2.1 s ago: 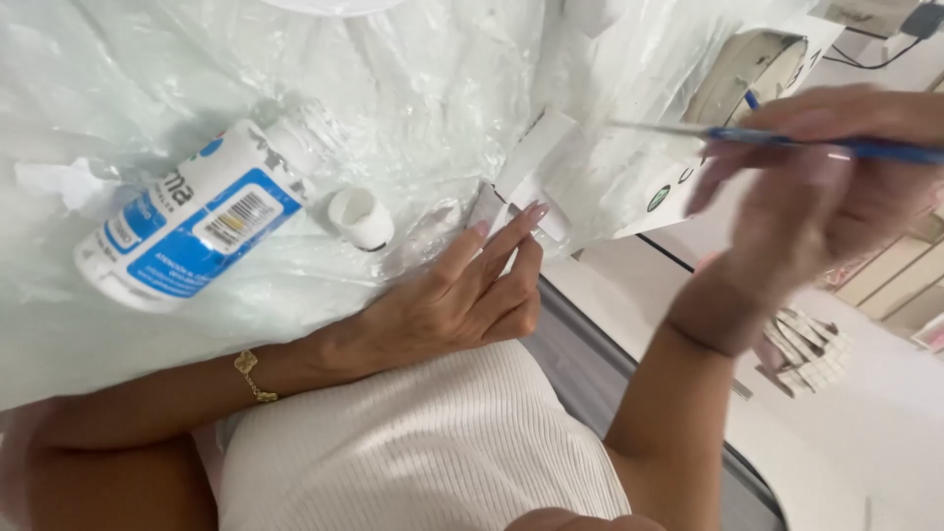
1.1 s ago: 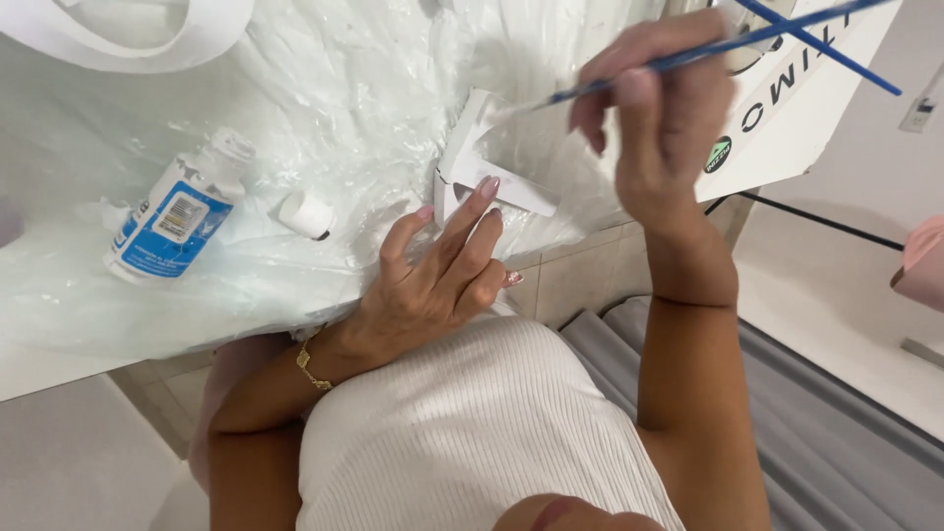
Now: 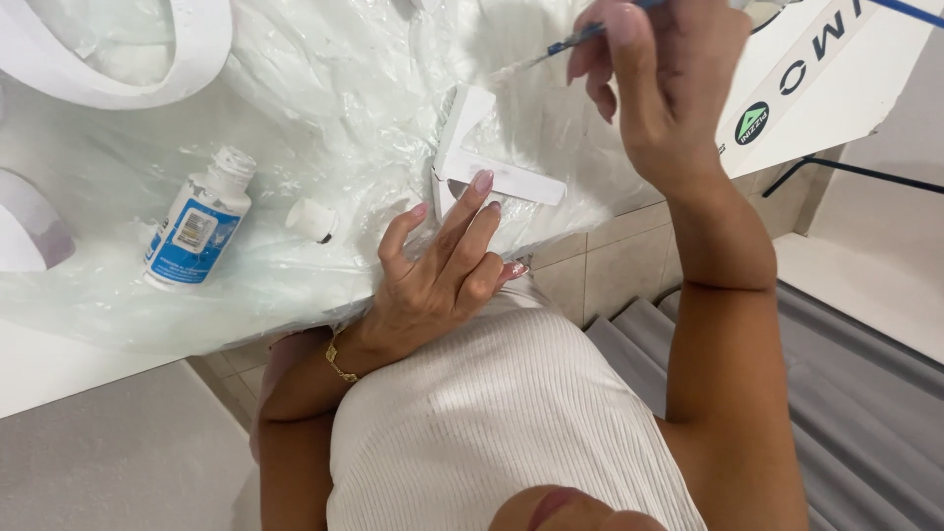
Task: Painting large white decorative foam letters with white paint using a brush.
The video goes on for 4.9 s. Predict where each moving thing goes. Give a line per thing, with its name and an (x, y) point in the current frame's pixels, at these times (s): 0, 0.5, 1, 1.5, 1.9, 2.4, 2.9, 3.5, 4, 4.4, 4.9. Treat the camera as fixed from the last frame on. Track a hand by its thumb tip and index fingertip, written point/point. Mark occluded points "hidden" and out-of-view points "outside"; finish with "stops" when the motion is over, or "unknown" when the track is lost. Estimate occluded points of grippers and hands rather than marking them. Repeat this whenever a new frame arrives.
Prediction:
blue-handled paintbrush: (593, 31) (580, 34) (616, 63) (686, 93) (684, 112) (608, 111) (601, 111) (626, 228) (606, 233) (640, 240) (645, 232)
left hand: (523, 275)/(493, 262) (522, 274)/(493, 263) (528, 273)/(495, 259) (530, 273)/(495, 261) (533, 270)/(496, 263) (532, 271)/(495, 263) (529, 275)/(498, 263) (494, 295)/(466, 307) (489, 287)/(457, 297) stops
right hand: (629, 1)/(593, 37) (623, 0)/(576, 46) (600, 53)/(560, 81) (642, 84)/(592, 106) (615, 112)/(604, 98) (565, 120)/(545, 124) (554, 117)/(539, 119) (588, 210)/(575, 204) (568, 214)/(542, 207) (599, 216)/(573, 210) (600, 207)/(575, 215)

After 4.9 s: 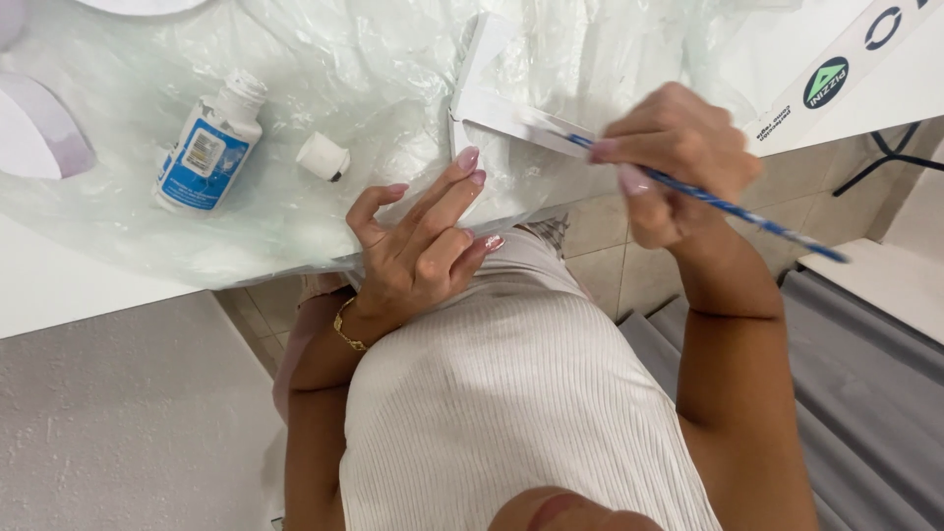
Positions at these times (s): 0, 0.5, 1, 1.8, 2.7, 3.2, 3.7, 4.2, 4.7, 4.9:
blue-handled paintbrush: (679, 186) (714, 187) (646, 192) (667, 261) (577, 300) (625, 283) (623, 208) (629, 385) (589, 367) (665, 330)
white foam letter T: (493, 111) (496, 109) (495, 109) (504, 127) stops
white paint bottle with blue label: (209, 149) (209, 149) (209, 149) (209, 149) (209, 149) (209, 149) (238, 188) (310, 206) (328, 212) (285, 201)
small white bottle cap: (323, 156) (323, 156) (323, 156) (323, 156) (428, 244) (356, 185) stops
left hand: (498, 238)/(466, 245) (498, 238)/(464, 245) (491, 241)/(462, 245) (375, 136)/(286, 151) (441, 235)/(414, 274) (386, 186)/(328, 193) (274, 204)/(192, 239) (322, 215)/(263, 293) (346, 225)/(277, 292) (306, 219)/(237, 232)
right hand: (628, 154)/(601, 166) (658, 164)/(617, 174) (624, 165)/(611, 160) (654, 263)/(619, 233) (510, 301)/(489, 283) (598, 273)/(564, 250) (634, 218)/(592, 184) (574, 367)/(539, 340) (548, 356)/(512, 333) (660, 340)/(616, 312)

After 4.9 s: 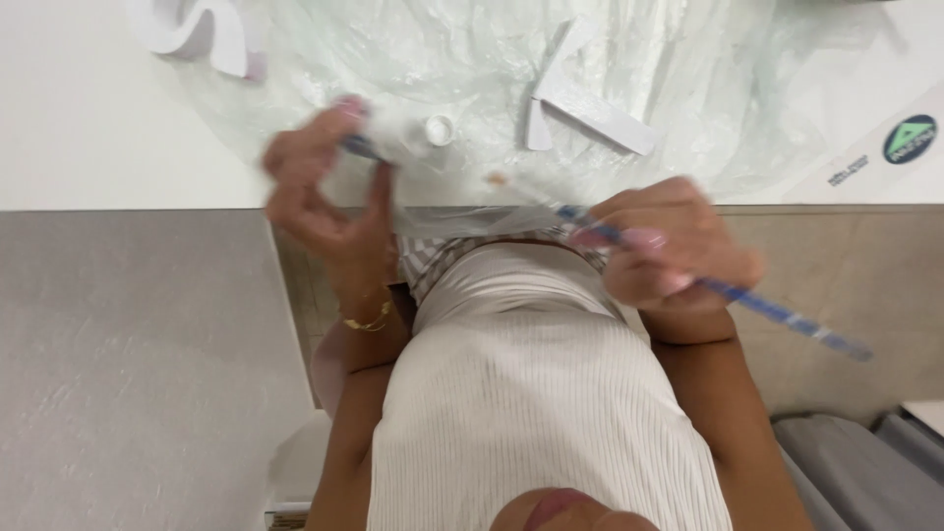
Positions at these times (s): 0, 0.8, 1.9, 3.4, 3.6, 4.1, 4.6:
blue-handled paintbrush: (676, 270) (700, 190) (694, 189) (675, 165) (749, 185) (678, 184) (732, 212)
white paint bottle with blue label: (381, 136) (334, 105) stops
left hand: (394, 143)/(344, 131) (539, 176)/(530, 172) (531, 171)/(527, 171) (529, 170)/(529, 164) (533, 171)/(531, 165) (535, 175)/(530, 171) (531, 168)/(532, 166)
right hand: (670, 280)/(633, 249) (667, 164)/(650, 155) (654, 154)/(640, 154) (625, 123)/(610, 120) (708, 140)/(673, 149) (630, 146)/(612, 138) (688, 167)/(663, 172)

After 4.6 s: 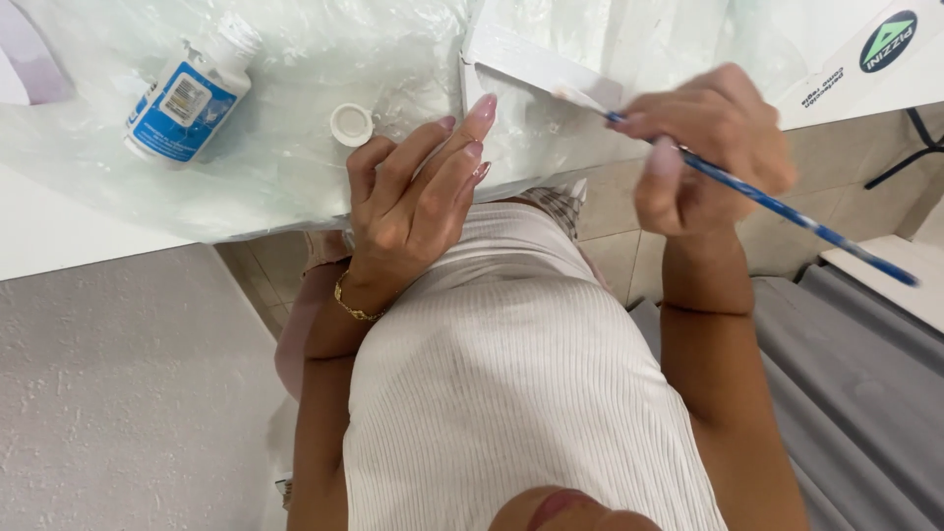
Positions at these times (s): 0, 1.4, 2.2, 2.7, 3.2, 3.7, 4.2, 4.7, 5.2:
blue-handled paintbrush: (723, 177) (764, 189) (721, 176) (727, 205) (769, 188) (785, 174) (695, 126) (701, 145) (630, 157)
white foam letter T: (509, 53) (526, 59) (528, 61) (528, 61) (529, 57) (531, 57) (527, 55) stops
right hand: (668, 126)/(635, 128) (725, 147)/(686, 141) (687, 135)/(647, 125) (697, 168)/(660, 153) (734, 146)/(693, 137) (765, 141)/(718, 131) (637, 86)/(595, 73) (649, 100)/(602, 92) (584, 123)/(547, 100)

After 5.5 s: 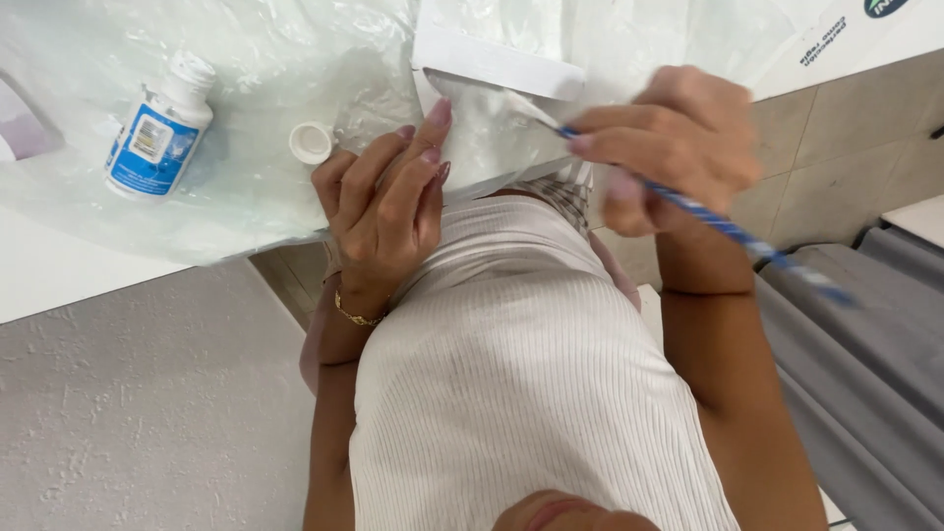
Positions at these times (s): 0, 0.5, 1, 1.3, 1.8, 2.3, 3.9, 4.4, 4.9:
blue-handled paintbrush: (664, 193) (660, 179) (554, 187) (667, 169) (587, 197) (585, 200) outside (887, 69) (627, 213)
white foam letter T: (466, 56) (464, 58) (445, 72) (456, 62) (465, 60) (470, 52) (485, 49) (466, 57) (469, 56)
left hand: (436, 149)/(437, 161) (408, 167)/(409, 178) (452, 176)/(425, 150) (465, 135)/(407, 132) (443, 126)/(382, 128) (426, 115)/(428, 103) (423, 127)/(393, 126) (412, 126)/(397, 128) (419, 129)/(393, 136)
right hand: (612, 172)/(582, 146) (616, 152)/(588, 137) (534, 173)/(502, 151) (674, 191)/(644, 134) (576, 206)/(582, 213) (569, 204)/(576, 206) outside unknown

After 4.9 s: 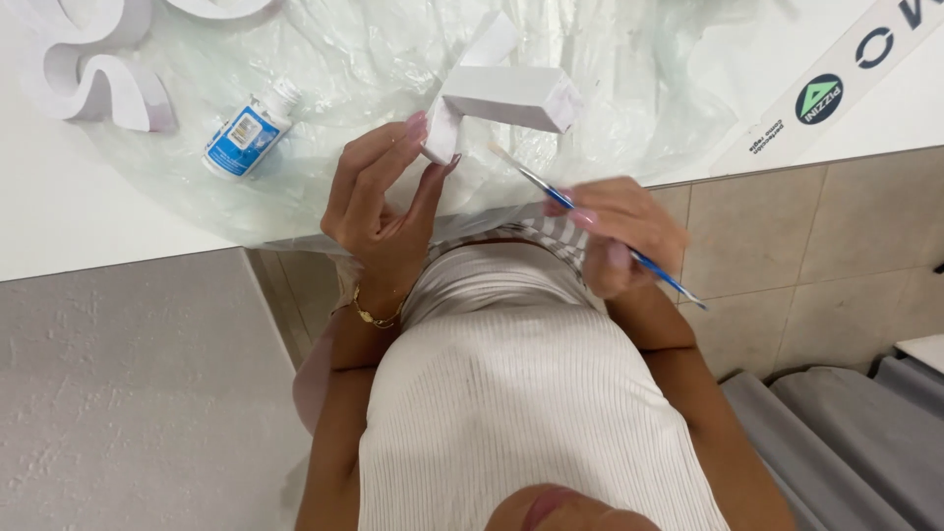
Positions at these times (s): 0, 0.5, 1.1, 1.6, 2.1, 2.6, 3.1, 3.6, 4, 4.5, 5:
blue-handled paintbrush: (597, 226) (569, 203) (573, 209) (569, 210) (583, 212) (575, 241) (583, 211) (600, 214) (589, 206) (592, 184) (556, 209)
white foam letter T: (484, 91) (493, 99) (494, 103) (496, 104) (498, 105) (497, 110) (495, 109) (496, 110) (489, 106) stops
left hand: (441, 146)/(421, 139) (454, 159)/(427, 152) (455, 161)/(429, 154) (454, 159)/(432, 154) (455, 160)/(431, 155) (453, 161)/(431, 156) (454, 165)/(430, 159) (453, 165)/(431, 161) (454, 167)/(429, 164) (460, 171)/(429, 160) (463, 166)/(432, 157)
right hand: (620, 248)/(578, 220) (583, 204)/(550, 185) (579, 206)/(549, 193) (575, 207)/(545, 193) (584, 209)/(551, 191) (578, 229)/(545, 223) (608, 212)/(571, 203) (611, 202)/(577, 200) (615, 200)/(581, 196) (623, 182)/(587, 177) (565, 222)/(535, 199)

